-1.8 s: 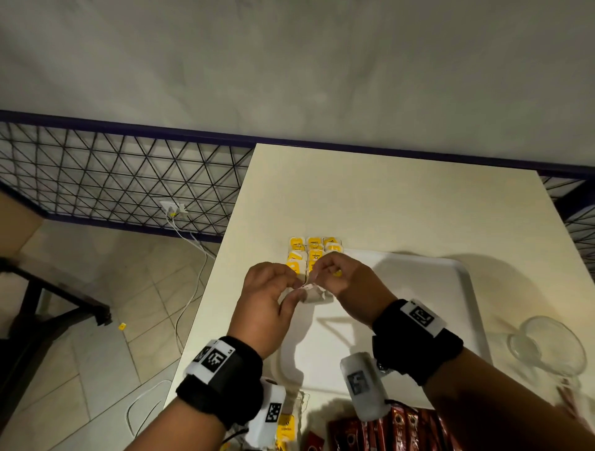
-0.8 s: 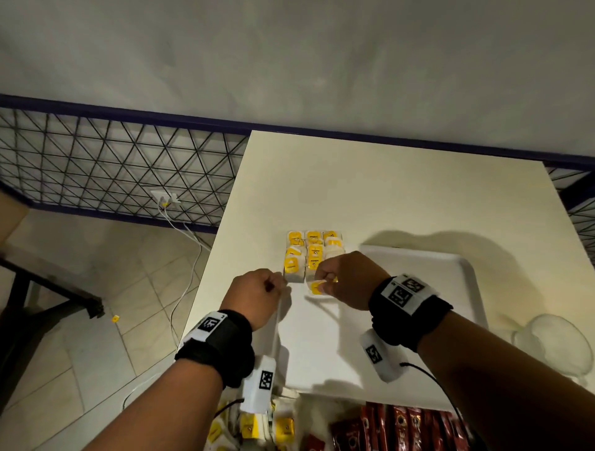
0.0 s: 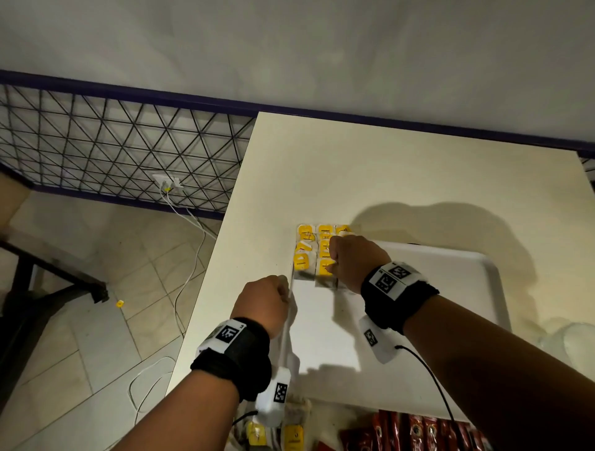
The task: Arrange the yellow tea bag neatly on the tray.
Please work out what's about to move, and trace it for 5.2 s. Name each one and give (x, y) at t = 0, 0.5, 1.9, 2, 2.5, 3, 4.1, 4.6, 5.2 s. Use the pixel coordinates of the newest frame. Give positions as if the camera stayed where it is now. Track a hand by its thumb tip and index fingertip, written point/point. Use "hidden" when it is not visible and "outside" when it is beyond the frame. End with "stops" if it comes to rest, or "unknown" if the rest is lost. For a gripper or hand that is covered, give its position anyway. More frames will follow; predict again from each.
tea bag with yellow tag: (337, 281) (349, 275) stops
bunch of tea bags with yellow tags: hidden (262, 449) outside outside outside outside (263, 388) (247, 366) (219, 349)
tea bag with yellow tag: hidden hidden hidden hidden hidden hidden (310, 317) (307, 302) (302, 277)
left hand: (282, 291)/(285, 295) (251, 329)/(248, 323) outside/(229, 426) outside/(217, 425) outside/(226, 431) (303, 445)/(308, 389) (278, 381)/(290, 348) (258, 363)/(277, 343) (233, 356)/(249, 336)
right hand: (327, 263)/(333, 255) (309, 360)/(312, 348) outside/(255, 449) outside outside/(263, 438) (302, 448)/(303, 421) (320, 306)/(329, 330) (310, 302)/(308, 301) (306, 264)/(308, 264)

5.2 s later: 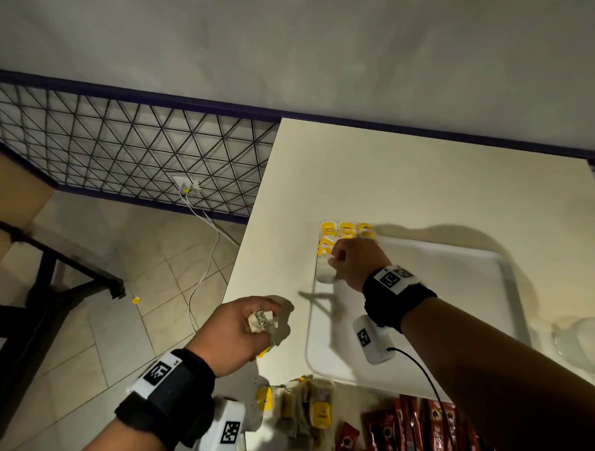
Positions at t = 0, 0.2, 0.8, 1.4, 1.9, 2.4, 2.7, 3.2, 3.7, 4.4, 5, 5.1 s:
bunch of tea bags with yellow tags: (262, 324) (263, 323) (286, 317) (327, 329) (343, 326) (338, 322) (340, 322) (319, 332) (294, 330) (300, 326) (309, 330) (309, 330)
tea bag with yellow tag: hidden hidden hidden hidden hidden (370, 285) (363, 288) (375, 302) (371, 281) hidden hidden hidden
left hand: (268, 335)/(284, 317) (266, 335)/(283, 316) (292, 287)/(297, 290) (316, 292)/(340, 299) (341, 288)/(373, 286) (352, 343)/(363, 311) (347, 346)/(368, 310) (323, 348)/(345, 325) (297, 346)/(319, 324) (315, 314)/(314, 297) (311, 300)/(338, 299) (312, 302)/(340, 298)
right hand: (330, 257)/(332, 258) (331, 254)/(334, 255) (311, 298)/(309, 297) (345, 326)/(341, 320) (364, 302)/(365, 304) (372, 288)/(383, 300) (375, 287)/(376, 291) (380, 298)/(374, 296) (376, 276)/(374, 274) (350, 274)/(354, 273) (336, 328)/(332, 322) (338, 331)/(336, 326)

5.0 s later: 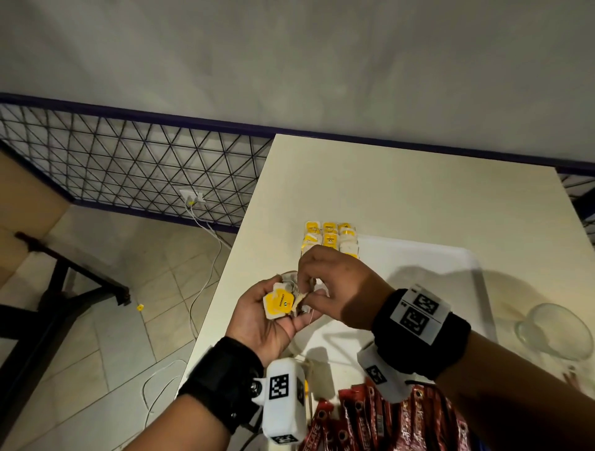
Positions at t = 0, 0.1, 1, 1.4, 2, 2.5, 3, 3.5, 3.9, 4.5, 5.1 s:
bunch of tea bags with yellow tags: (282, 300) (282, 301) (290, 285) (266, 281) (256, 284) (263, 288) (272, 291) (286, 302) (258, 295) (261, 275) (238, 279)
tea bag with yellow tag: hidden hidden (316, 258) (320, 276) (327, 269) stops
tea bag with yellow tag: hidden hidden hidden hidden hidden hidden hidden (285, 297) (314, 267) (306, 254) (307, 268)
left hand: (284, 276)/(307, 274) (285, 277)/(309, 274) (306, 294)/(312, 277) (275, 290)/(284, 274) (265, 293)/(275, 277) (270, 296)/(280, 280) (276, 269)/(283, 267) (290, 278)/(302, 279) (279, 280)/(269, 282) (278, 278)/(281, 265) (255, 279)/(257, 268)
right hand: (303, 297)/(300, 292) (304, 299)/(303, 294) (314, 251)/(314, 249) (322, 271)/(319, 269) (334, 261)/(333, 258) (328, 275)/(324, 270) (297, 278)/(281, 268) (298, 291)/(295, 288) (311, 265)/(311, 260) (307, 244)/(305, 241) (306, 265)/(308, 260)

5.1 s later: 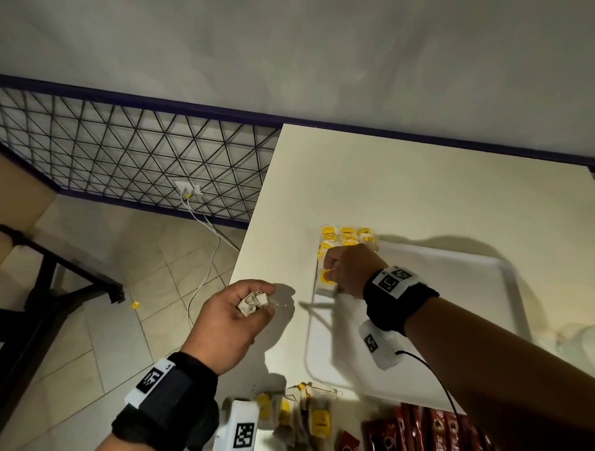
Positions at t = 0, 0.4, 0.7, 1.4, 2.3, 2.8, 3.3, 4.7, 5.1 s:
bunch of tea bags with yellow tags: (253, 303) (257, 308) (258, 320) (329, 351) (330, 341) (341, 312) (321, 310) (300, 319) (314, 321)
tea bag with yellow tag: hidden hidden hidden (331, 347) (378, 332) (380, 307) (374, 306) stops
left hand: (272, 302)/(275, 290) (274, 308)/(276, 295) (279, 317)/(273, 299) (319, 308)/(357, 320) (333, 299)/(345, 309) (376, 314)/(379, 317) (344, 315)/(348, 312) (294, 283)/(315, 297) (274, 277)/(331, 291)
right hand: (324, 278)/(327, 272) (324, 274)/(325, 270) (328, 255)/(332, 248) (341, 352)/(316, 340) (378, 322)/(373, 319) (401, 302)/(401, 299) (376, 304)/(372, 299) (354, 278)/(357, 266) (316, 317)/(306, 305)

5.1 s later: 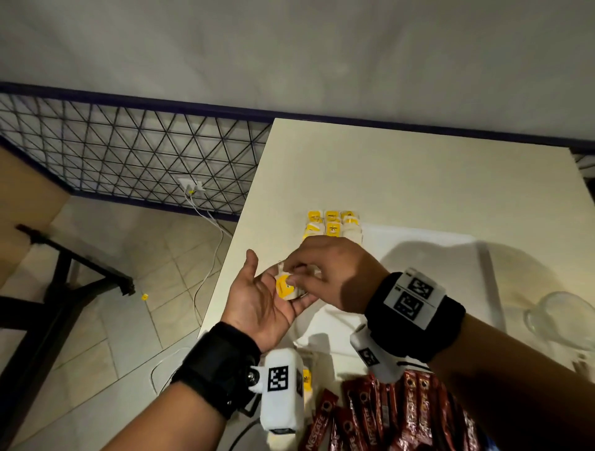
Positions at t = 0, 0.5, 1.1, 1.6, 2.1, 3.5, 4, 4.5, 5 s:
bunch of tea bags with yellow tags: (290, 285) (285, 280) (278, 272) (282, 268) (260, 279) (293, 286) (294, 293) hidden hidden
tea bag with yellow tag: (286, 285) (300, 294) (311, 267) (324, 258) (328, 272) hidden hidden hidden hidden
tea bag with yellow tag: hidden hidden hidden hidden hidden (292, 280) (296, 288) (301, 257) (313, 264)
left hand: (255, 249)/(304, 259) (260, 247)/(316, 265) (312, 277)/(309, 264) (306, 269)/(304, 262) (283, 276)/(280, 273) (238, 248)/(299, 261) (251, 254)/(300, 261) (306, 270)/(302, 264) (276, 268)/(273, 265)
right hand: (288, 278)/(282, 270) (299, 292)/(284, 282) (315, 266)/(315, 257) (322, 252)/(324, 249) (328, 267)/(328, 264) (282, 286)/(276, 262) (292, 293)/(292, 282) (305, 258)/(306, 255) (314, 254)/(314, 255)

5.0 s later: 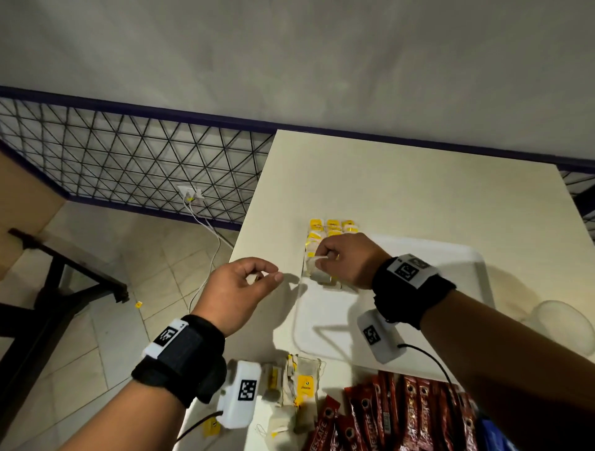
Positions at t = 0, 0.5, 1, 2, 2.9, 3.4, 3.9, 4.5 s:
tea bag with yellow tag: (318, 270) (309, 277) (312, 274) (312, 274) (312, 274) (312, 274) (312, 274) hidden
tea bag with yellow tag: hidden hidden hidden (313, 266) (351, 286) (342, 311) (348, 308) (339, 291)
left hand: (284, 273)/(279, 270) (251, 276)/(249, 277) (292, 279)/(294, 284) (309, 251)/(318, 252) (310, 296)/(320, 295) (333, 307)/(334, 321) (345, 307)/(344, 302) (350, 297)/(339, 300)
right hand: (318, 260)/(318, 261) (312, 268)/(313, 266) (338, 269)/(335, 271) (335, 262)/(333, 262) (359, 273)/(361, 279) (358, 293)/(357, 283) (349, 299)/(348, 300) (349, 286)/(344, 283)

